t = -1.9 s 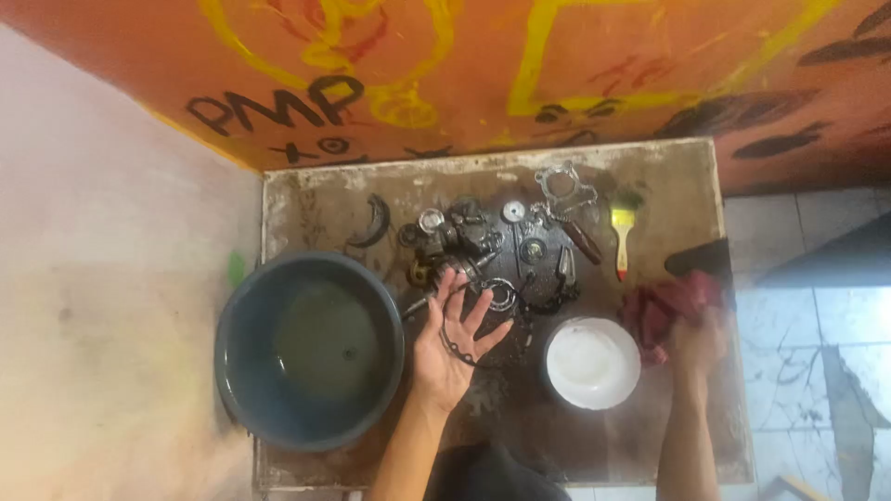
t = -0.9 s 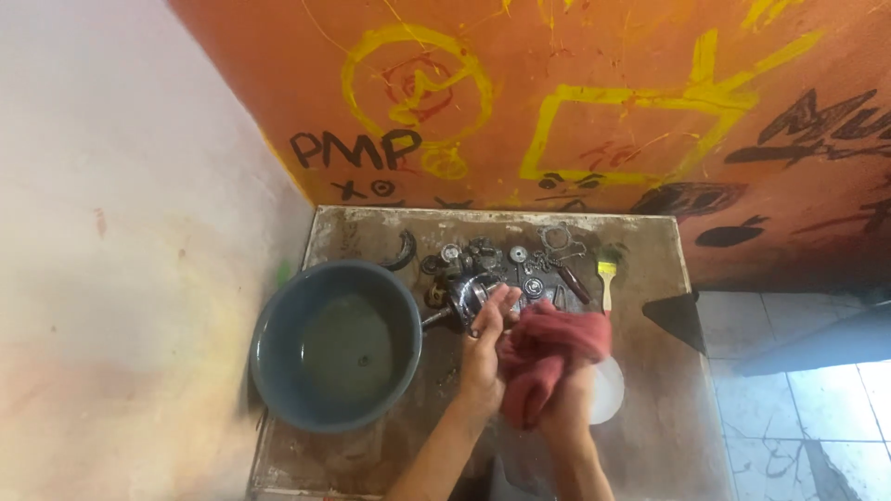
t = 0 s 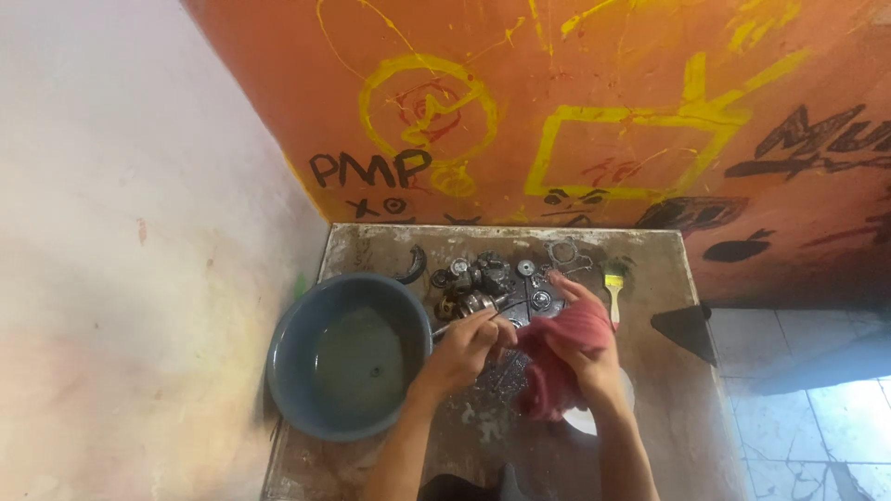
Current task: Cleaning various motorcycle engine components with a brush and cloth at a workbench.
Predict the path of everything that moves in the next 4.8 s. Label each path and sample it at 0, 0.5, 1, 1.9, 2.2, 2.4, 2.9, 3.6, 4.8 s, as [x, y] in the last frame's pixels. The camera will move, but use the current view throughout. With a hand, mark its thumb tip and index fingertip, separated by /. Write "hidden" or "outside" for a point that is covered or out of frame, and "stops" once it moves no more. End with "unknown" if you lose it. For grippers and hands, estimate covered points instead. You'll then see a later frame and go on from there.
red cloth: [560, 356] [528, 377] [509, 313] [531, 354] [539, 330] [510, 366] [497, 371] [524, 346] [535, 350]
black rubber ring seal: [504, 312] [484, 308] [486, 311] [491, 315] [489, 315] [486, 324] hidden hidden [502, 323]
left hand: [496, 323]/[508, 346] [446, 323]/[477, 282] [481, 318]/[508, 281] [460, 327]/[485, 301] [465, 319]/[488, 287] [450, 325]/[469, 286] [451, 316]/[469, 277] [444, 319]/[487, 368] [467, 322]/[468, 273]
right hand: [551, 332]/[574, 286] [543, 340]/[537, 324] [513, 322]/[519, 306] [520, 352]/[512, 323] [544, 314]/[546, 302] [504, 361]/[498, 340] [504, 361]/[500, 351] [542, 318]/[546, 311] [553, 330]/[551, 311]

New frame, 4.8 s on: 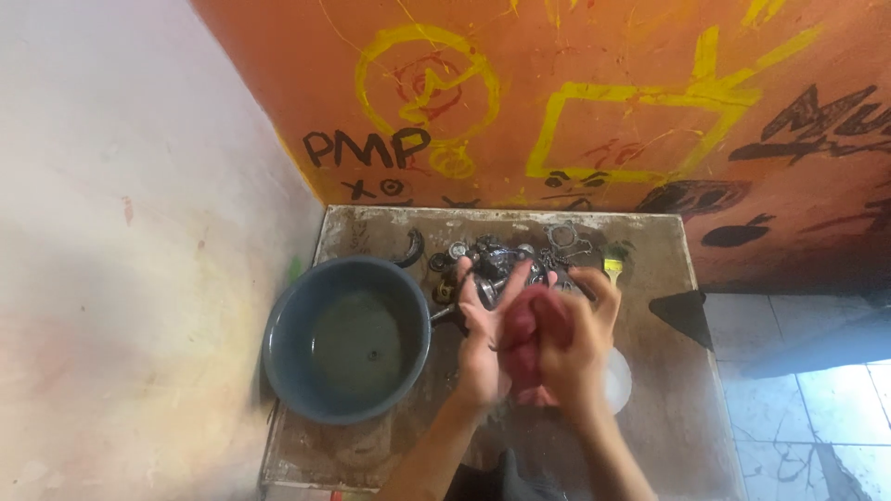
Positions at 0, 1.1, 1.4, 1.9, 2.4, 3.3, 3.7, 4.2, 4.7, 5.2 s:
red cloth: [532, 337] [524, 325] [518, 347] [527, 348] [540, 358] [531, 335] [511, 356] [533, 374] [527, 350] [531, 313]
black rubber ring seal: [498, 309] [505, 285] [517, 280] [517, 271] [510, 278] [498, 288] [511, 274] [500, 294] [504, 293] [509, 292]
left hand: [462, 308]/[463, 257] [451, 286]/[489, 263] [472, 309]/[514, 281] [474, 312]/[498, 259] [508, 339]/[499, 274] [454, 293]/[480, 255] [464, 297]/[493, 267] [463, 273]/[485, 261] [536, 345]/[521, 258] [511, 307]/[529, 256]
right hand: [551, 316]/[549, 297] [525, 312]/[549, 307] [522, 334]/[525, 313] [538, 325]/[531, 316] [543, 310]/[559, 293] [527, 309]/[532, 310] [507, 331]/[516, 332] [537, 348]/[550, 300] [520, 305]/[532, 301] [538, 297]/[550, 289]

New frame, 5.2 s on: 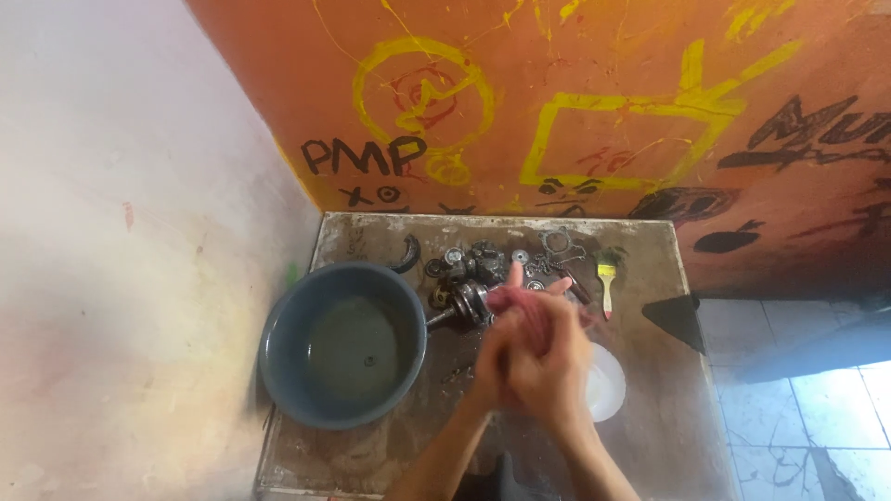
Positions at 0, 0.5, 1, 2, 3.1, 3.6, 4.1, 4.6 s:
red cloth: [525, 320] [526, 332] [506, 343] [511, 367] [519, 350] [533, 336] [533, 341] [515, 370]
black rubber ring seal: [503, 300] [507, 299] [492, 313] [524, 320] [496, 317] stops
left hand: [505, 314]/[522, 264] [488, 311]/[494, 257] [455, 295]/[476, 246] [496, 308]/[523, 272] [441, 292]/[479, 256] [480, 300]/[524, 268] [520, 323]/[533, 276] [468, 284]/[489, 259]
right hand: [532, 304]/[543, 296] [546, 310]/[554, 291] [539, 335]/[534, 308] [509, 360]/[505, 356] [511, 351]/[508, 341] [519, 327]/[528, 315] [527, 334]/[535, 316] [520, 363]/[521, 354]

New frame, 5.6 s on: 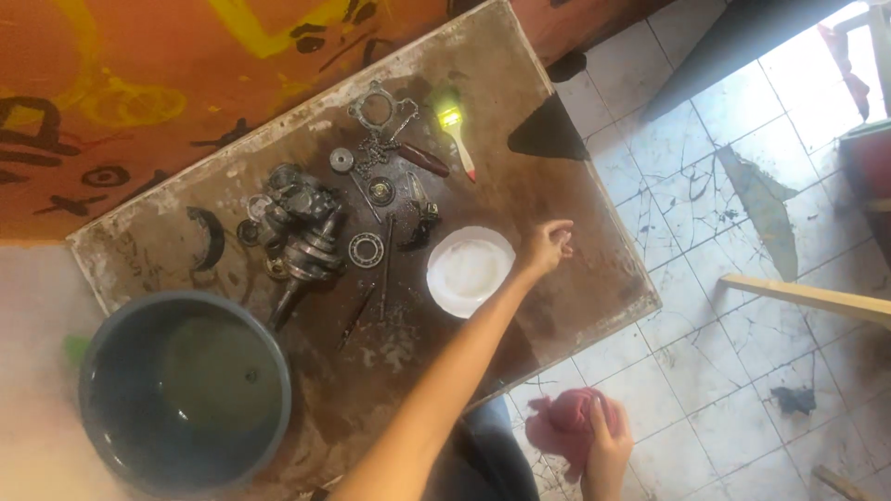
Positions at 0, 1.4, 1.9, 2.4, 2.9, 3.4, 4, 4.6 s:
red cloth: [568, 424] hidden hidden hidden outside outside outside outside
grey metal cylinder gasket: [381, 111] [373, 124] [381, 97] [274, 220] outside hidden hidden hidden
left hand: [569, 233]/[572, 225] [408, 137]/[402, 135] [409, 110]/[395, 98] [253, 229]/[262, 230] outside/[225, 457] outside outside/[131, 488] outside/[123, 489]

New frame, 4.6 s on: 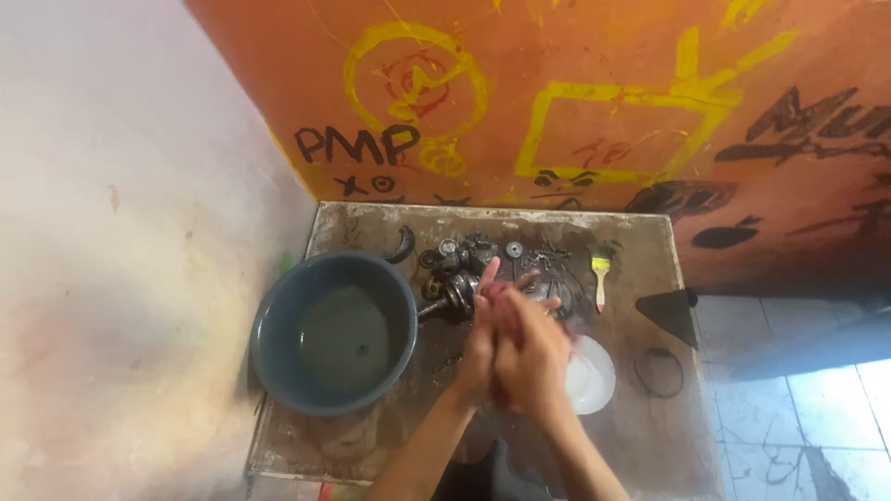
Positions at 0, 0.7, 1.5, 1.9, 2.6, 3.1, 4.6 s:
red cloth: [504, 313] [508, 355] [479, 347] [515, 333] [493, 353] [510, 322] [489, 360]
grey metal cylinder gasket: hidden hidden [500, 288] [497, 308] [484, 323] [484, 340] [491, 319]
left hand: [465, 294]/[500, 258] [473, 288]/[510, 273] [424, 293]/[466, 283] [428, 279]/[475, 285] [422, 284]/[451, 316] [433, 291]/[467, 327] [424, 291]/[459, 331]
right hand: [506, 316]/[504, 293] [511, 330]/[503, 307] [493, 345]/[493, 324] [537, 313]/[533, 303] [520, 335]/[527, 328] [529, 314]/[535, 295] [511, 351]/[512, 338]

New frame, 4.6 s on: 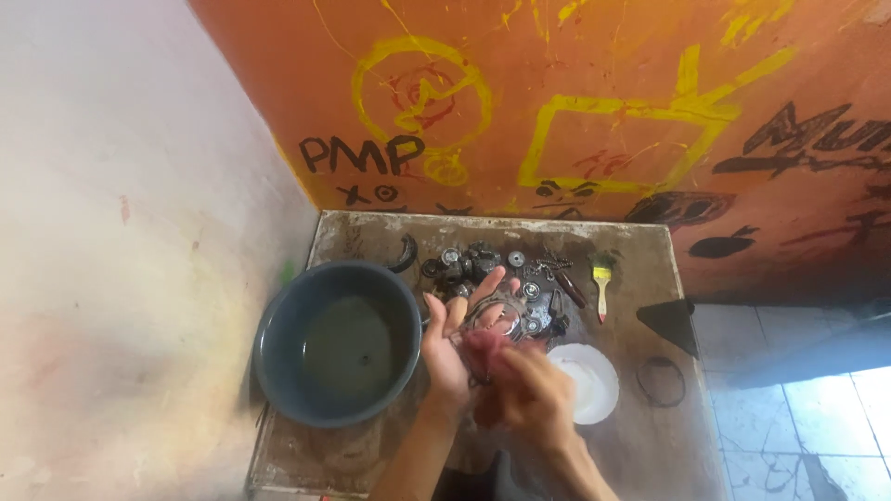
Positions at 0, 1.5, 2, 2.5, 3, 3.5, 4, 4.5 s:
red cloth: [489, 365] [502, 372] [498, 372] [525, 338] [524, 356] [515, 356] [505, 366] [500, 356]
grey metal cylinder gasket: [491, 323] [495, 317] [507, 321] [497, 369] [493, 362] [490, 368] [497, 333] [499, 318]
left hand: [424, 296]/[460, 336] [454, 298]/[446, 276] [457, 320]/[508, 286] [485, 315]/[511, 283] [474, 309]/[506, 276] [480, 315]/[509, 281] [480, 308]/[511, 277] [469, 306]/[494, 269]
right hand: [510, 355]/[512, 342] [505, 372]/[527, 355] [494, 357]/[503, 336] [527, 329]/[519, 304] [500, 351]/[513, 317] [515, 332]/[517, 312] [516, 353]/[506, 330] [522, 344]/[517, 328]

